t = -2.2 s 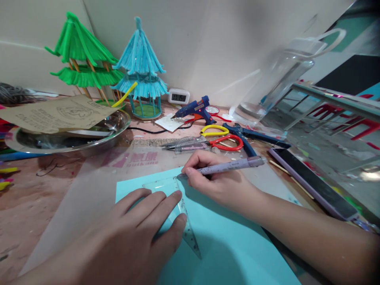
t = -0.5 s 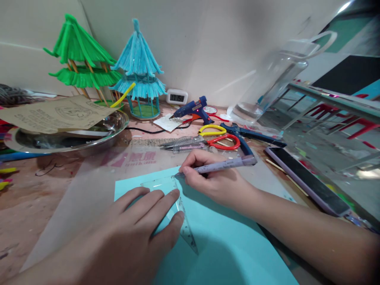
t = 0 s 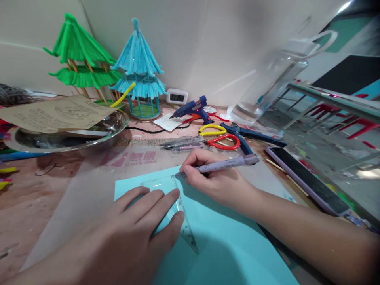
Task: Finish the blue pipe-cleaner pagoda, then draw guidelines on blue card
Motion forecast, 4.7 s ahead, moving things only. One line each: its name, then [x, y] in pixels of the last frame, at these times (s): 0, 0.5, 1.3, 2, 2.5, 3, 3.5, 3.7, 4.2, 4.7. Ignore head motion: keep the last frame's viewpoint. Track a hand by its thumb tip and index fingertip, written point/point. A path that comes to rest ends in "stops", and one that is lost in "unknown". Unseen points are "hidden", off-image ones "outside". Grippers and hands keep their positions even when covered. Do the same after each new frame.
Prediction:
purple pen: [218, 165] [216, 166] [219, 168] [224, 173] [224, 176] [226, 180] [227, 185] [227, 186] stops
left hand: [164, 237]/[179, 219] [165, 236]/[179, 218] [165, 236]/[180, 217] [160, 231]/[181, 218] [159, 229]/[180, 217] [157, 229]/[179, 218] [154, 236]/[177, 217] [153, 240]/[177, 217] [155, 235]/[176, 217] [153, 235]/[179, 216]
right hand: [183, 171]/[186, 176] [185, 170]/[187, 176] [187, 177]/[188, 181] [191, 192]/[192, 194] [191, 197]/[195, 199] [195, 208]/[199, 210] [199, 219]/[202, 221] [201, 224]/[204, 227] [201, 230]/[208, 232] [201, 225]/[204, 228]

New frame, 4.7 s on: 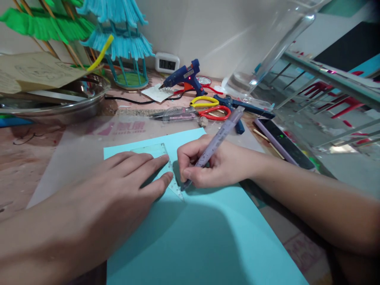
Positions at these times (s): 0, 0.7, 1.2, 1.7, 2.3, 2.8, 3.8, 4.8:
purple pen: [214, 146] [212, 149] [211, 151] [209, 146] [210, 149] [211, 149] [235, 112] [266, 138]
clear triangle ruler: [163, 165] [163, 165] [163, 165] [163, 165] [163, 165] [163, 165] [150, 192] [119, 188]
light blue card sheet: [188, 203] [188, 203] [188, 203] [188, 203] [188, 203] [188, 203] [188, 203] [194, 236]
left hand: [145, 190]/[169, 176] [145, 192]/[167, 178] [146, 190]/[168, 177] [144, 192]/[169, 176] [144, 193]/[168, 177] [146, 192]/[170, 177] [159, 195]/[145, 184] [130, 150]/[139, 154]
right hand: [187, 179]/[190, 181] [188, 185]/[192, 187] [187, 184]/[192, 185] [186, 174]/[189, 178] [187, 182]/[192, 185] [187, 184]/[193, 185] [190, 134]/[190, 143] [243, 126]/[220, 135]

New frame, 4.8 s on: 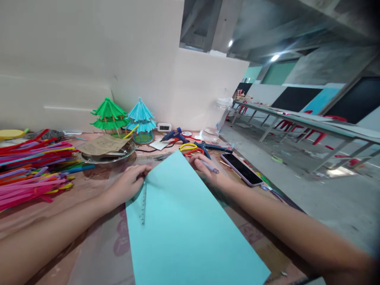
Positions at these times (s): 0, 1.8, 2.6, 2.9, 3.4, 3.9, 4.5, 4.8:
purple pen: [206, 165] [219, 181] [221, 186] [220, 167] [204, 169] [186, 159] [181, 163] [188, 169]
clear triangle ruler: [140, 199] hidden hidden [124, 207] [146, 204] [158, 222] [162, 208] [165, 203]
light blue card sheet: [181, 219] hidden hidden [176, 215] [199, 209] [199, 192] [191, 199] [191, 200]
right hand: [194, 160]/[190, 165] [211, 178]/[210, 180] [209, 190]/[205, 195] [212, 165]/[208, 176] [200, 172]/[199, 169] [188, 160]/[183, 158] [181, 164]/[177, 162] [176, 166]/[182, 165]

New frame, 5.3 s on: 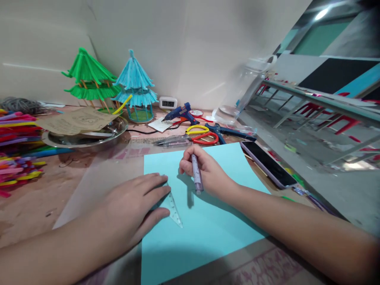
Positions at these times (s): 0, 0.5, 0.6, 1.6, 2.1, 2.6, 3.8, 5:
purple pen: [195, 169] [196, 172] [196, 173] [195, 174] [195, 175] [194, 175] [194, 175] [209, 167]
clear triangle ruler: [166, 199] [170, 191] [168, 190] stops
left hand: [167, 209]/[172, 193] [159, 212]/[177, 205] [158, 214]/[176, 203] [156, 215]/[174, 202] [157, 216]/[174, 203] [158, 214]/[174, 201] stops

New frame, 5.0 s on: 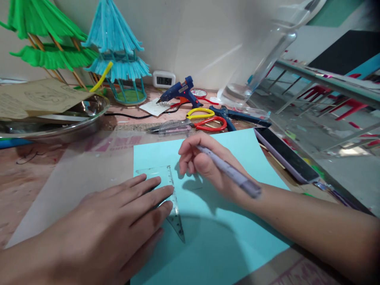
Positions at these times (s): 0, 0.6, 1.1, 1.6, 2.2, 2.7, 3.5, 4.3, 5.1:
purple pen: [224, 166] [219, 166] [215, 160] [215, 160] [217, 159] [216, 159] [216, 159] [222, 163] [224, 173]
left hand: [154, 223]/[174, 207] [154, 223]/[174, 208] [155, 221]/[173, 208] [150, 220]/[172, 208] [158, 225]/[172, 208] [158, 225]/[171, 210] [158, 225]/[171, 210] [163, 230]/[171, 212] [159, 224]/[173, 209]
right hand: [185, 158]/[181, 157] [183, 162]/[184, 162] [182, 162]/[187, 166] [182, 161]/[187, 167] [181, 160]/[186, 166] [182, 160]/[187, 166] [181, 160]/[187, 166] [184, 170]/[189, 175] [186, 190]/[195, 194]

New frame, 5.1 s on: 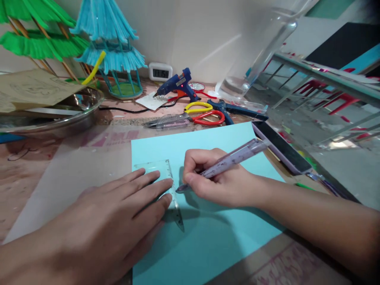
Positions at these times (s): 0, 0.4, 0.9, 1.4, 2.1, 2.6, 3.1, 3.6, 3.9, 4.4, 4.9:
purple pen: [223, 165] [223, 169] [222, 174] [223, 180] [216, 174] [218, 177] stops
left hand: [159, 216]/[172, 201] [156, 216]/[170, 200] [158, 219]/[170, 202] [157, 220]/[170, 204] [177, 210]/[164, 208] stops
right hand: [186, 183]/[195, 185] [186, 192]/[197, 195] [189, 200]/[200, 204] [191, 211]/[199, 213] [193, 202]/[196, 205] [192, 207]/[198, 210] stops

